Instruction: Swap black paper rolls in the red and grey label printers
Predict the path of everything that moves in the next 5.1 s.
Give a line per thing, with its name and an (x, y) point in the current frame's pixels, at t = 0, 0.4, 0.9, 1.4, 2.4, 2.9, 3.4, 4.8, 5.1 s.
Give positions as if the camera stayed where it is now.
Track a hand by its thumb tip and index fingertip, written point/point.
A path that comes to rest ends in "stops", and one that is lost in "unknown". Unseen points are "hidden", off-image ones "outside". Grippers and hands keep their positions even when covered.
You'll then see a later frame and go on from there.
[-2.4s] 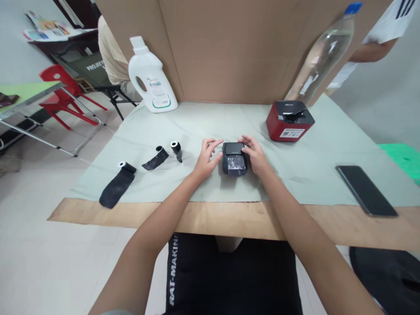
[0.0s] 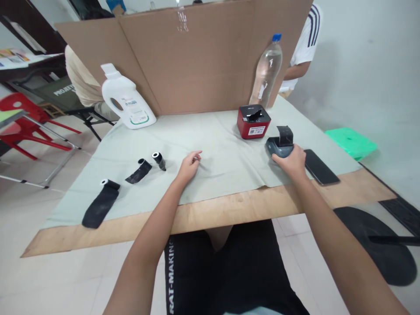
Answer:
red label printer: (253, 122) (253, 122) (254, 122) (234, 110) (204, 150) stops
black paper roll with short tail: (254, 116) (254, 116) (254, 116) (254, 116) (254, 116) (254, 116) (254, 116) (104, 172) (116, 174)
left hand: (196, 162)/(202, 153) (199, 162)/(204, 154) (243, 124)/(240, 119) (226, 110)/(221, 98) (189, 155)/(188, 143) (189, 153)/(189, 145) (193, 141)/(200, 141) (115, 168)/(112, 172) (123, 174)/(121, 176)
right hand: (273, 155)/(287, 146) (280, 143)/(297, 129) (265, 119)/(265, 116) (242, 114)/(248, 100) (206, 162)/(216, 141) stops

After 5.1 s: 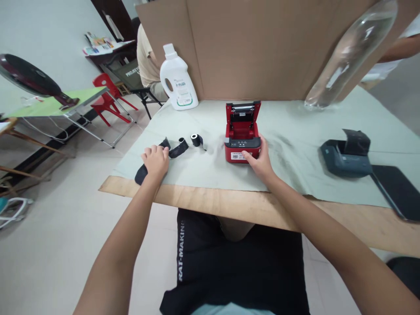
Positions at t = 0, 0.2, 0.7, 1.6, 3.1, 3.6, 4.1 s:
black paper roll with long tail: (142, 172) (142, 172) (142, 172) (192, 144) (238, 133) (246, 140) hidden
left hand: (166, 148)/(164, 150) (167, 151)/(163, 146) (149, 148)/(148, 146) (183, 146)/(177, 140) (254, 132)/(241, 128) (254, 126)/(244, 125) unknown

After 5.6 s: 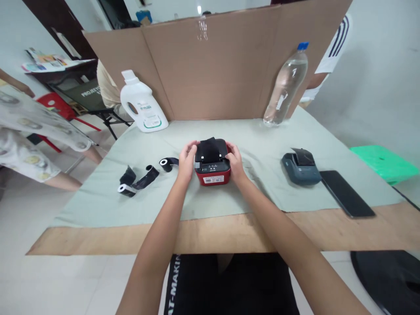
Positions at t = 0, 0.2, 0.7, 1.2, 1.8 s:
left hand: (196, 143)/(199, 141) (204, 158)/(205, 151) (200, 156)/(204, 150) (200, 158)/(198, 142) (199, 160)/(198, 142)

